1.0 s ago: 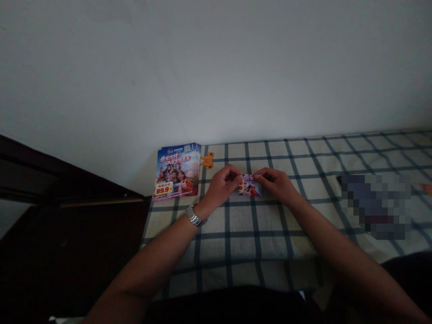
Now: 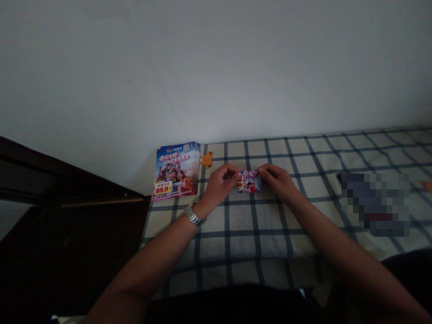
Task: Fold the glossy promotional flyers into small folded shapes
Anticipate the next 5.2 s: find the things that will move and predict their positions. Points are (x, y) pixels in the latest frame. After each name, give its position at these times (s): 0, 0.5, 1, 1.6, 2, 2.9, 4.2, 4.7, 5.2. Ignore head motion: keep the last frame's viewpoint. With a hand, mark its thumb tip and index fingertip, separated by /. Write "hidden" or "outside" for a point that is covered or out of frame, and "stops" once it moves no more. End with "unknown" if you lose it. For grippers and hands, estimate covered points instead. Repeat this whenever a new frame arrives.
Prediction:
left hand: (242, 174)/(239, 174) (242, 174)/(240, 173) (242, 175)/(240, 172) (242, 174)/(240, 173) (243, 174)/(240, 173) (244, 178)/(241, 174) (246, 183)/(244, 174) stops
right hand: (258, 170)/(257, 176) (258, 170)/(257, 176) (257, 172)/(255, 176) (257, 173)/(255, 177) (258, 171)/(255, 177) (253, 178)/(254, 180) (256, 174)/(257, 185) (250, 182)/(252, 178) (251, 181)/(253, 177)

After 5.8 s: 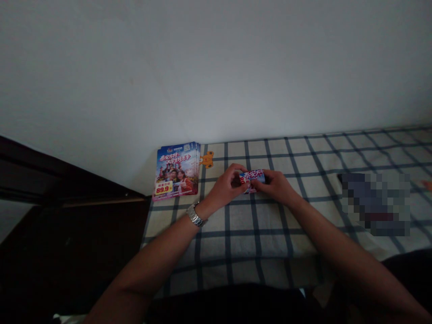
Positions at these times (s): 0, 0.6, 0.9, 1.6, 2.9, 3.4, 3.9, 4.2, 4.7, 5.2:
folded glossy flyer: (252, 179) (253, 180) (250, 174) (249, 175) (242, 177) (242, 173) (244, 174) (244, 176) (244, 181) (244, 180)
left hand: (250, 186)/(246, 173) (247, 179)/(244, 178) (244, 176)/(239, 172) (250, 184)/(246, 177) (245, 178)/(239, 181) (239, 176)/(240, 171) (235, 175)/(240, 173) (236, 182)/(243, 174) (243, 191)/(245, 183) (243, 190)/(246, 181)
right hand: (252, 182)/(253, 182) (253, 183)/(257, 185) (252, 180)/(253, 172) (254, 180)/(253, 178) (254, 180)/(253, 182) (257, 176)/(255, 175) (257, 176)/(254, 171) (257, 179)/(253, 176) (254, 189)/(250, 184) (253, 189)/(249, 187)

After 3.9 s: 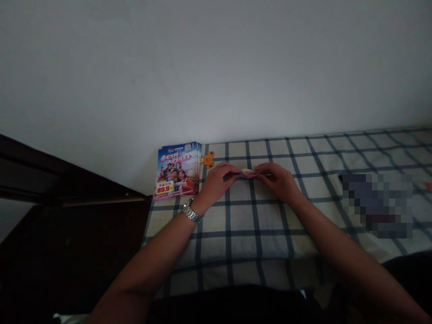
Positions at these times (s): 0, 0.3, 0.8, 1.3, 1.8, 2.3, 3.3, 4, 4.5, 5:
left hand: (236, 176)/(241, 173) (237, 182)/(244, 175) (244, 191)/(246, 183) (244, 191)/(247, 181) (244, 186)/(244, 185) (242, 183)/(243, 179) (243, 179)/(245, 177) (243, 181)/(245, 178) (243, 179)/(246, 176) (246, 179)/(248, 174)
right hand: (258, 176)/(255, 172) (258, 179)/(254, 177) (255, 189)/(251, 184) (254, 189)/(250, 187) (255, 184)/(252, 185) (254, 180)/(251, 177) (251, 181)/(249, 177) (251, 184)/(249, 175) (252, 185)/(252, 174) (255, 177)/(256, 178)

